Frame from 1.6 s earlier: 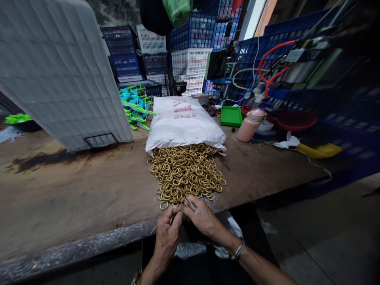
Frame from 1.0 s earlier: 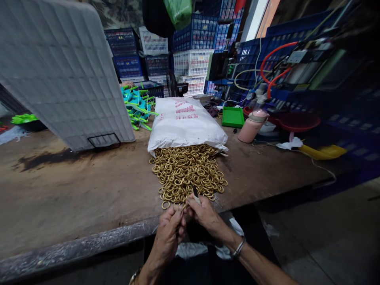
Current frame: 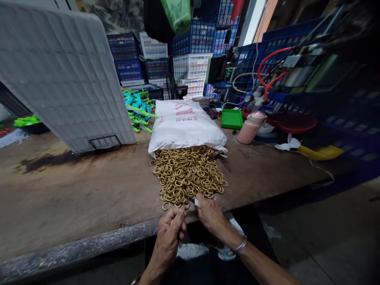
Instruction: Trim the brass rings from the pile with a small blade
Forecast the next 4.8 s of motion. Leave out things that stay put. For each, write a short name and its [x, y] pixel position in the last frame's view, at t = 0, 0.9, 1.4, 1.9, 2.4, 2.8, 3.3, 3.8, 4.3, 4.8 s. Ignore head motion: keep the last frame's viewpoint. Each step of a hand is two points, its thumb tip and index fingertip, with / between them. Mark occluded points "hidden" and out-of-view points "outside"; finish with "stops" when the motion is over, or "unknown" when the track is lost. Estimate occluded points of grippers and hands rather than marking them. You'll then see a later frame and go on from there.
small blade with white-wrapped handle: [196, 202] [198, 203] [189, 204] [195, 201] [196, 202] [196, 201] [190, 210] [189, 206] [165, 213] [180, 203]
handful of brass rings: hidden [170, 228] [168, 226] hidden hidden hidden hidden [155, 223] [139, 219] hidden
left hand: [182, 210]/[184, 219] [172, 210]/[176, 217] [171, 210]/[173, 212] [184, 215]/[187, 209] [188, 210]/[188, 214] [188, 208]/[188, 215] [183, 206]/[183, 212] [159, 205]/[161, 209] [139, 206]/[143, 204] [158, 206]/[158, 203]
right hand: [202, 212]/[195, 207] [202, 206]/[197, 205] [194, 209]/[188, 203] [188, 206]/[189, 206] [186, 204]/[189, 209] [187, 202]/[191, 210] [193, 216]/[187, 214] [196, 213]/[189, 209] [175, 213]/[169, 209] [174, 207]/[175, 210]

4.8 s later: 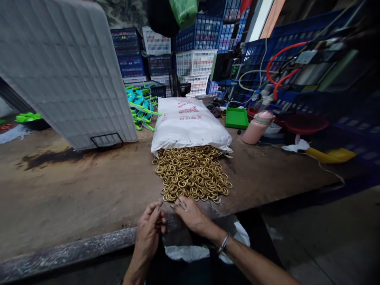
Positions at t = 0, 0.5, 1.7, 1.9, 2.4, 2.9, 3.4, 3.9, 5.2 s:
small blade with white-wrapped handle: [183, 205] [192, 202] [194, 202] [191, 206] [193, 203] [189, 214] [188, 214] [195, 203] [197, 211]
brass ring: [173, 207] [183, 217] [182, 211] [182, 211] [185, 214] [181, 214] [179, 215] hidden hidden
left hand: [161, 207]/[161, 204] [178, 208]/[177, 217] [182, 211]/[184, 213] [183, 210]/[185, 214] [184, 210]/[185, 219] [181, 208]/[180, 214] [181, 213]/[178, 222] [211, 239]/[207, 246] [193, 215]/[192, 212]
right hand: [177, 209]/[179, 212] [185, 216]/[188, 213] [184, 204]/[185, 212] [183, 204]/[186, 214] [184, 203]/[186, 218] [190, 219]/[183, 217] [197, 223]/[187, 215] [200, 206]/[194, 201] [197, 214]/[195, 216]

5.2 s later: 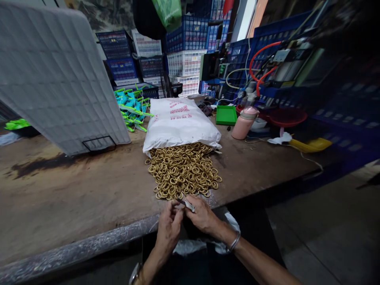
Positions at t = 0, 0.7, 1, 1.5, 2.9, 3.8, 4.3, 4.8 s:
small blade with white-wrapped handle: [188, 205] [197, 200] [197, 201] [195, 203] [217, 182] [197, 197] [195, 198] [191, 204]
left hand: [184, 209]/[183, 207] [189, 206]/[190, 211] [188, 206]/[189, 213] [183, 205]/[185, 214] [185, 204]/[187, 206] [185, 200]/[188, 206] [185, 200]/[187, 212] [184, 198]/[185, 207]
right hand: [189, 208]/[187, 210] [189, 201]/[191, 211] [188, 202]/[190, 211] [185, 198]/[187, 208] [216, 184]/[216, 183] [189, 194]/[191, 203] [186, 196]/[189, 204] [192, 206]/[189, 208]

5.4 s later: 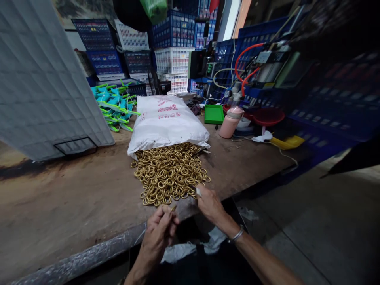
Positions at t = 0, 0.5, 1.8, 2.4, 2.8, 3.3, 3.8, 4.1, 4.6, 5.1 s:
small blade with white-wrapped handle: [198, 192] [203, 182] [183, 206] [185, 202] [177, 210] [175, 188] [169, 186] [176, 198] [175, 203] [176, 198]
brass ring: hidden hidden [172, 210] [173, 209] [169, 209] [166, 215] hidden hidden hidden hidden
left hand: [172, 211]/[174, 220] [172, 209]/[172, 207] [173, 212]/[175, 216] [171, 208]/[173, 218] [172, 208]/[171, 217] [166, 210]/[171, 219] [159, 210]/[162, 214] [159, 204]/[159, 208] [162, 203]/[164, 209] [167, 205]/[168, 214]
right hand: [201, 194]/[196, 193] [205, 184]/[204, 181] [173, 206]/[178, 212] [178, 202]/[179, 211] [184, 215]/[176, 213] [180, 192]/[174, 189] [175, 188]/[171, 188] [173, 200]/[170, 202] [167, 202]/[171, 212] [169, 198]/[173, 207]

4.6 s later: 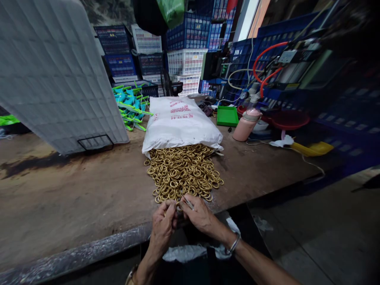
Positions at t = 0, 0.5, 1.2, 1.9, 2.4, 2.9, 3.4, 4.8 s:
small blade with white-wrapped handle: [188, 203] [189, 199] [188, 200] [186, 204] [184, 207] [176, 190] [172, 189] [185, 197]
left hand: [176, 201]/[177, 207] [181, 204]/[181, 213] [180, 203]/[179, 214] [176, 200]/[176, 208] [174, 205]/[174, 214] [168, 205]/[172, 210] [163, 205]/[166, 209] [177, 201]/[177, 208]
right hand: [180, 202]/[184, 211] [182, 198]/[185, 206] [179, 197]/[184, 207] [186, 206]/[181, 207] [189, 212]/[182, 211] [182, 194]/[176, 190] [178, 191]/[174, 189] [176, 198]/[180, 204]

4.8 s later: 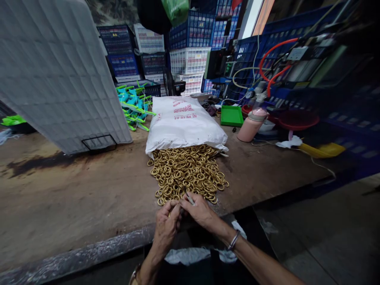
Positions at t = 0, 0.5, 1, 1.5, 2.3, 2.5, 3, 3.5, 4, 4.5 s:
small blade with white-wrapped handle: [190, 199] [189, 196] [182, 209] [188, 202] [188, 202] [188, 199] [182, 209] [182, 207] [190, 202] [192, 209]
brass ring: [180, 205] [178, 206] [174, 208] [176, 210] hidden hidden hidden hidden hidden hidden
brass ring: hidden hidden hidden hidden [179, 208] [180, 208] [174, 210] [174, 209] [179, 211] [183, 218]
left hand: [181, 203]/[182, 210] [175, 204]/[176, 211] [172, 207]/[173, 211] [174, 209]/[174, 216] [178, 208]/[179, 220] [178, 208]/[180, 217] [178, 207]/[178, 215] [178, 208]/[178, 217] [177, 212]/[178, 223] [183, 220]/[186, 228]
right hand: [180, 200]/[185, 207] [181, 198]/[183, 207] [188, 214]/[179, 211] [196, 210]/[188, 206] [179, 201]/[184, 210] [180, 199]/[182, 212] [188, 214]/[182, 214] [191, 211]/[184, 208] [180, 201]/[181, 209] [183, 210]/[185, 222]

